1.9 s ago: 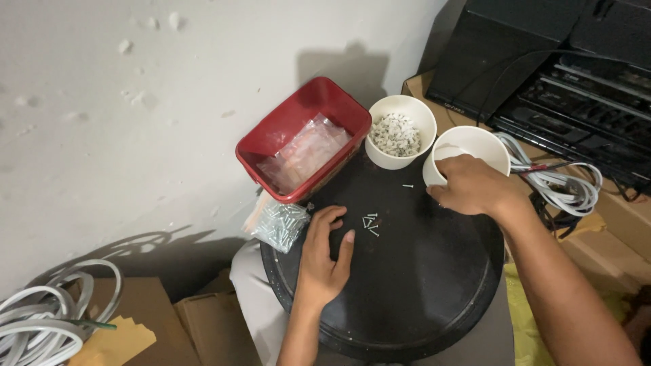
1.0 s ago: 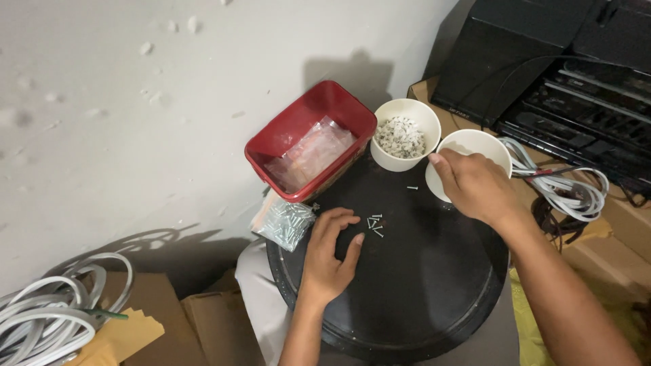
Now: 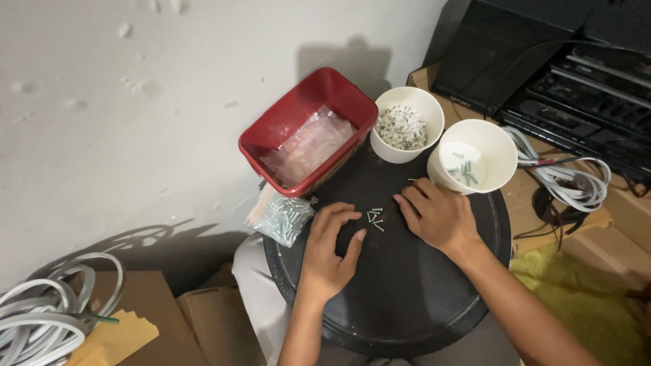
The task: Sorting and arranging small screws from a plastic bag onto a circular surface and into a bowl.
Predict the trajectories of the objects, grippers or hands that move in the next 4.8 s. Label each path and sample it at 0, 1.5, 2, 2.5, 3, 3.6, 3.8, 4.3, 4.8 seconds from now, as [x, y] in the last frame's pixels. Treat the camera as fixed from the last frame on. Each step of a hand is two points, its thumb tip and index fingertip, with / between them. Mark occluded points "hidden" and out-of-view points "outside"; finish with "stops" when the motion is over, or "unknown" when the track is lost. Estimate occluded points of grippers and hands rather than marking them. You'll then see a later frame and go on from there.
right hand: [397, 194]/[408, 199] [477, 212]/[475, 208] [457, 175]/[446, 157] [443, 177]/[442, 166] [474, 167]/[476, 160] [456, 226]/[448, 225] [467, 220]/[463, 211] [450, 236]/[444, 228] [449, 252]/[447, 251]

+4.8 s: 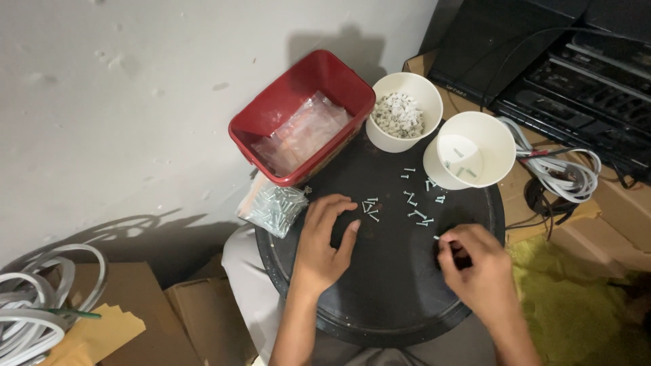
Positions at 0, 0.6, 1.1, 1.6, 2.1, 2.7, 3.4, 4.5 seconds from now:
small cluster of silver screws: [370, 208] [370, 208] [370, 208] [367, 205] [349, 224] hidden hidden hidden
left hand: [354, 221]/[356, 206] [331, 212]/[344, 200] [330, 211]/[347, 199] [332, 210]/[349, 199] [333, 210]/[349, 201] [341, 215]/[356, 200] [352, 223]/[363, 205] [345, 221]/[361, 205]
right hand: [446, 243]/[443, 242] [354, 233]/[354, 224] [366, 223]/[362, 221] [365, 217]/[366, 210] [352, 225]/[344, 227] [362, 216]/[346, 213] [396, 237]/[394, 232] [407, 209]/[409, 194]

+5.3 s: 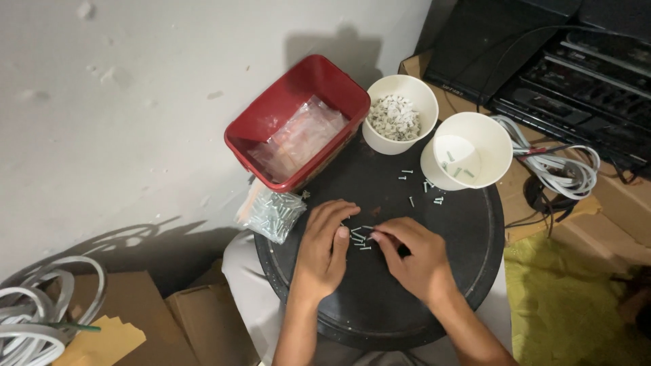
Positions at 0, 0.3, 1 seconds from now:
right hand: [376, 236]/[373, 229] [407, 205]/[407, 192] [370, 215]/[363, 207]

